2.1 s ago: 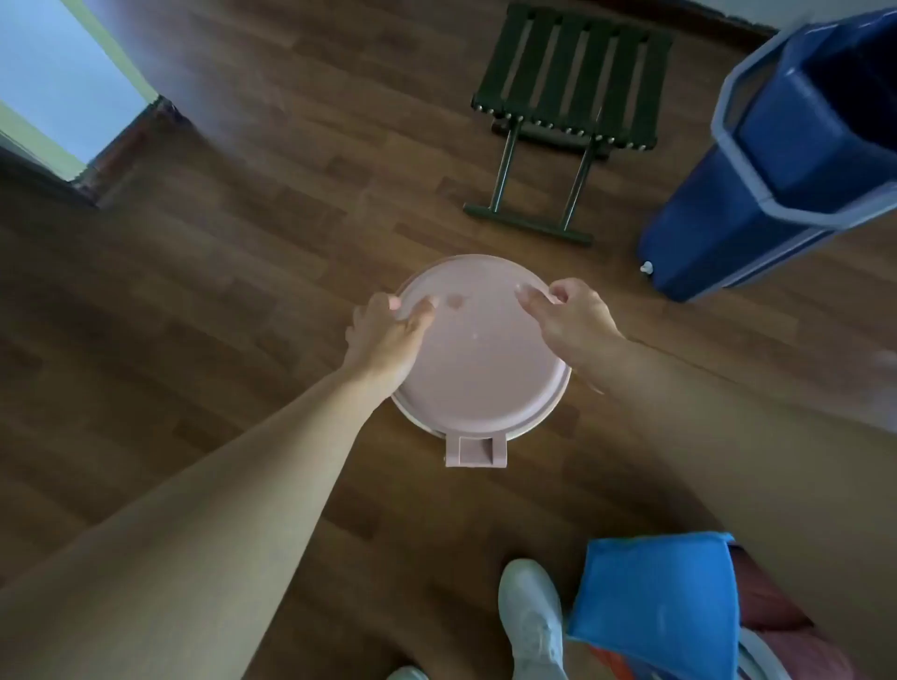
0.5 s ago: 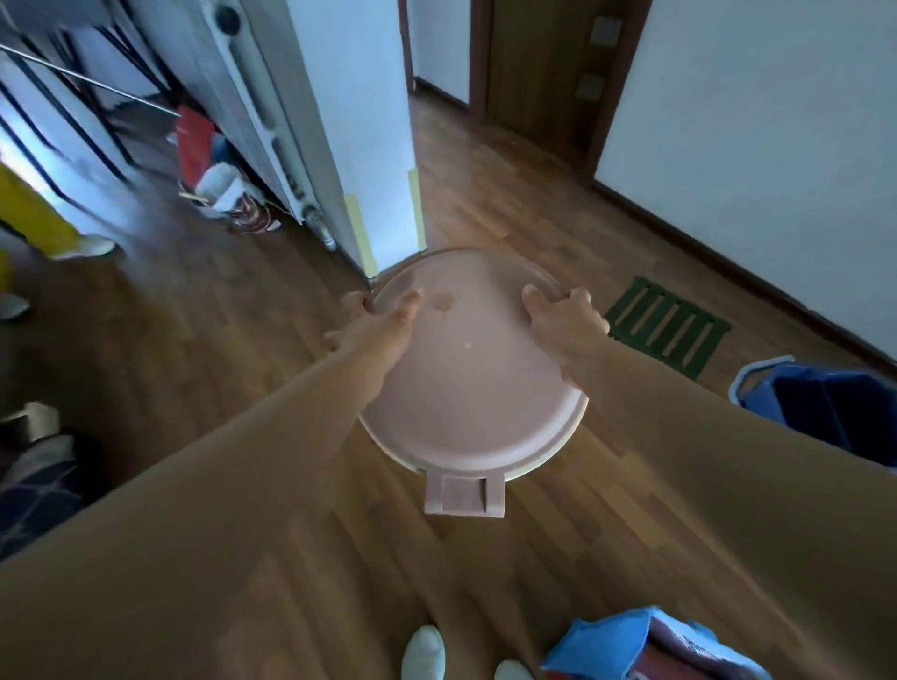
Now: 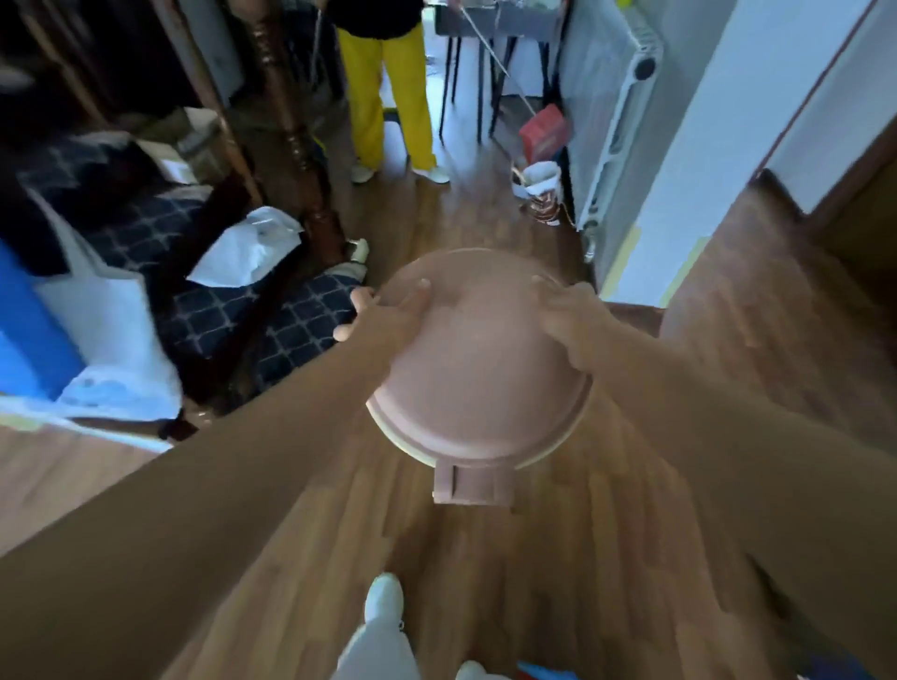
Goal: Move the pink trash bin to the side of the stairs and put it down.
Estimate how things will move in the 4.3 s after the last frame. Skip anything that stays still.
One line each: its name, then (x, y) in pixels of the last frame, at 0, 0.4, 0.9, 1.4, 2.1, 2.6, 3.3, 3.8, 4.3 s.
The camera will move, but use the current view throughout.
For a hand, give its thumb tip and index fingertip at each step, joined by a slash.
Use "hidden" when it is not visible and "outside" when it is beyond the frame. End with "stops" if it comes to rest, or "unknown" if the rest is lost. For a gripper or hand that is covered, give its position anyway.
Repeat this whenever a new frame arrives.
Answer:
pink-lidded pedal trash bin: (476, 359) (207, 452) outside outside outside outside outside outside outside
left hand: (422, 275)/(373, 290) outside outside outside outside outside outside outside outside
right hand: (550, 282)/(562, 291) (111, 357)/(197, 343) outside outside outside outside outside outside outside

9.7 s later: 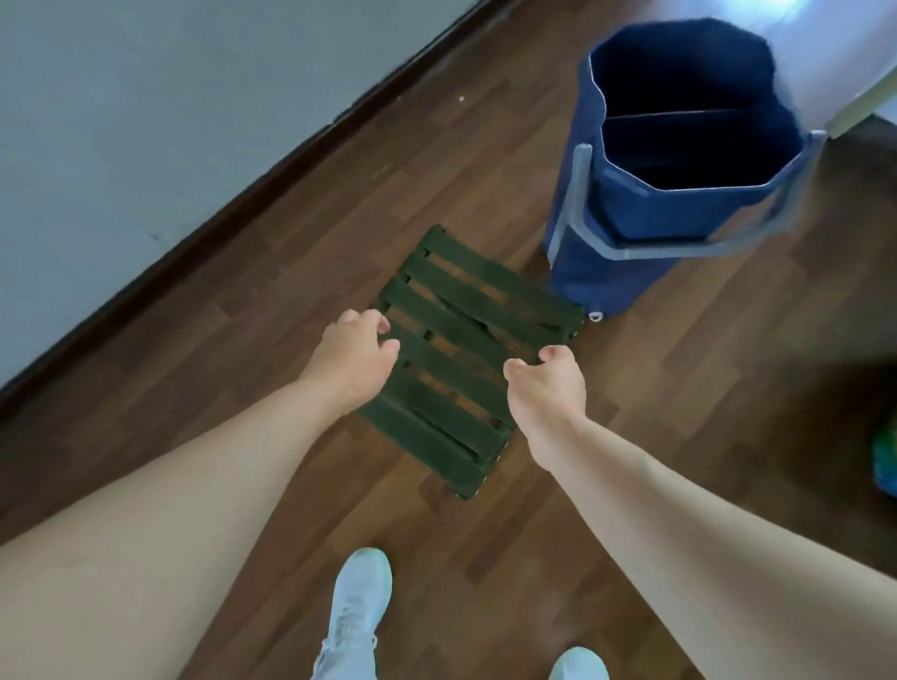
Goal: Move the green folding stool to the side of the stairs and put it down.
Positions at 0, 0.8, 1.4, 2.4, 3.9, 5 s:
green folding stool: (455, 358) (459, 335) (604, 33) hidden hidden hidden
left hand: (395, 332)/(387, 321) (414, 274)/(410, 277) unknown
right hand: (517, 359)/(544, 344) (533, 339)/(560, 331) unknown

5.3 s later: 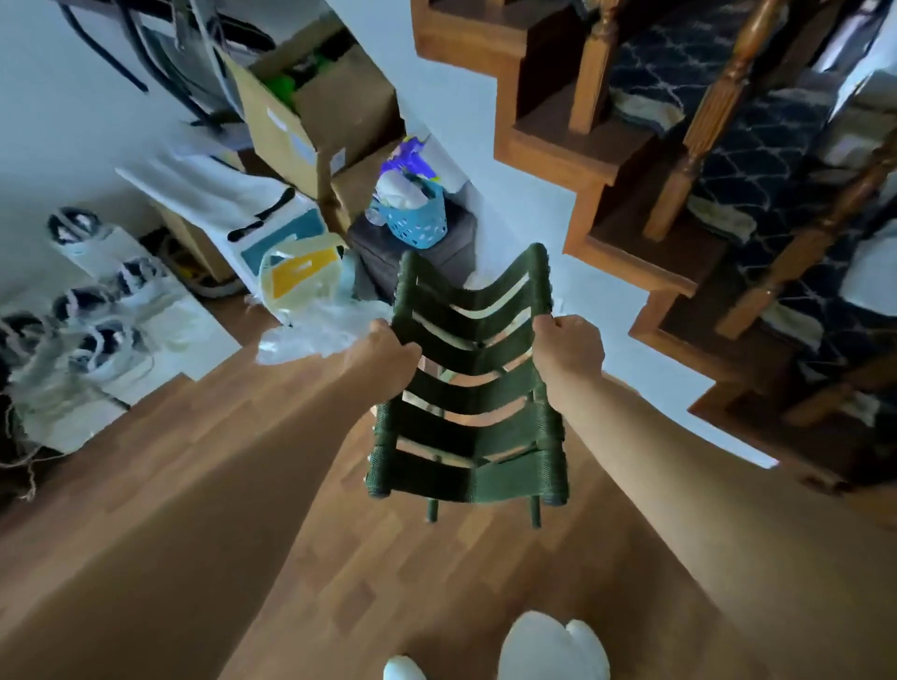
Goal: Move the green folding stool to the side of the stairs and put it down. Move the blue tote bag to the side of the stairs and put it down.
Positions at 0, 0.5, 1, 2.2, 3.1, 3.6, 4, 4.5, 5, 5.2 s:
green folding stool: (471, 386) (459, 372) (461, 408) (473, 416) stops
left hand: (407, 343)/(386, 341) (415, 330)/(408, 321) (440, 378)/(440, 377) (452, 335)/(460, 334) outside unknown
right hand: (545, 313)/(538, 333) (535, 330)/(530, 338) (507, 395)/(505, 397) (489, 354)/(489, 353) outside unknown

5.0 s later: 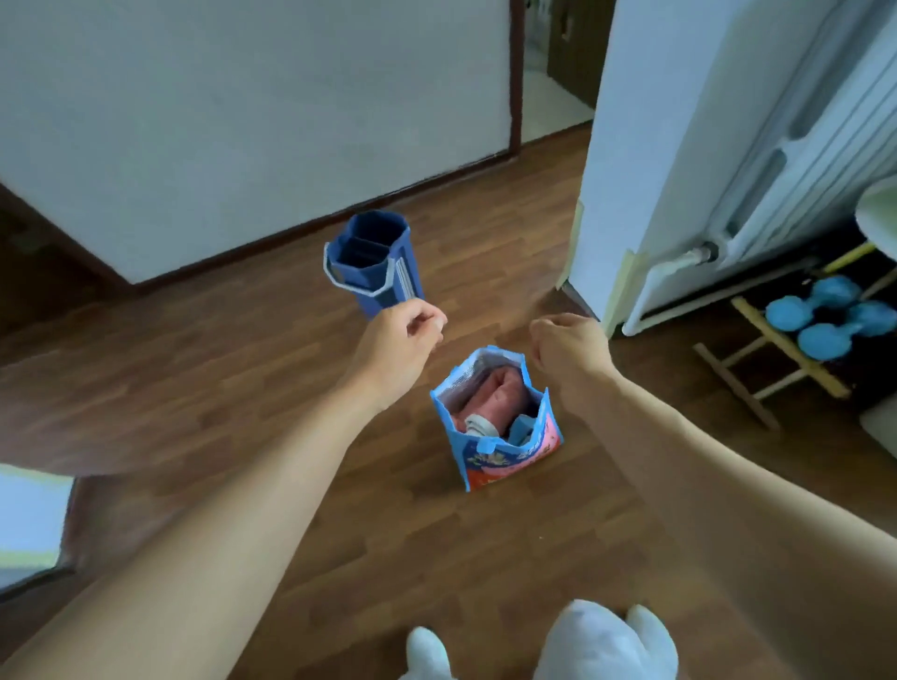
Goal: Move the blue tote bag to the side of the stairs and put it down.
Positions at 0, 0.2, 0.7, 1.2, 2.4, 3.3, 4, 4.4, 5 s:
blue tote bag with pink clothing: (496, 418) (496, 418) (496, 418) (496, 418) (488, 408) outside hidden hidden hidden
left hand: (438, 317)/(449, 326) (461, 298)/(465, 310) (457, 290)/(459, 298) (462, 331)/(462, 335) (487, 364)/(509, 356) (743, 638)/(819, 669) unknown
right hand: (542, 336)/(539, 342) (537, 344)/(526, 345) (521, 324)/(514, 320) (503, 365)/(506, 367) (513, 424)/(520, 421) outside unknown

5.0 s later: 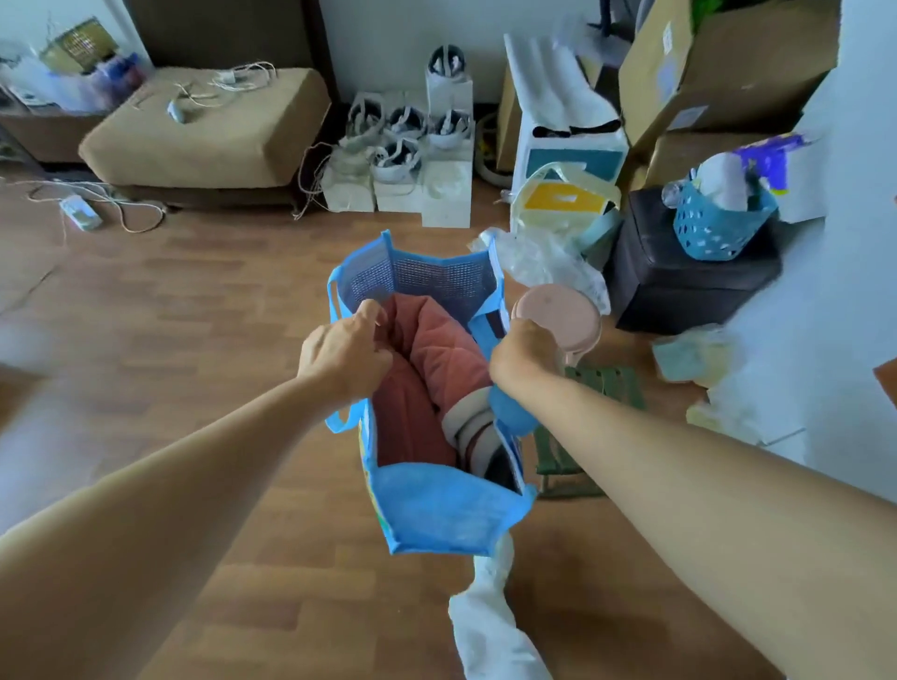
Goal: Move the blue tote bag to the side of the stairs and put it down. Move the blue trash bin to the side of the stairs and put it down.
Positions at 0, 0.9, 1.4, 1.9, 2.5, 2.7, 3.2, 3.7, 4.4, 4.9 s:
blue tote bag with pink clothing: (432, 395) (455, 324) (462, 330) (456, 327) (456, 314) (456, 314) (456, 314) hidden hidden hidden
left hand: (378, 346)/(379, 319) (432, 300)/(433, 291) (442, 314)/(445, 307) (442, 301)/(438, 297) (453, 220)/(460, 217) (477, 162)/(487, 159) (653, 101)/(669, 106) unknown
right hand: (512, 347)/(514, 339) (491, 303)/(497, 297) (494, 304)/(492, 299) (473, 304)/(474, 299) (480, 229)/(481, 225) (498, 174)/(499, 171) (695, 164)/(695, 160) unknown

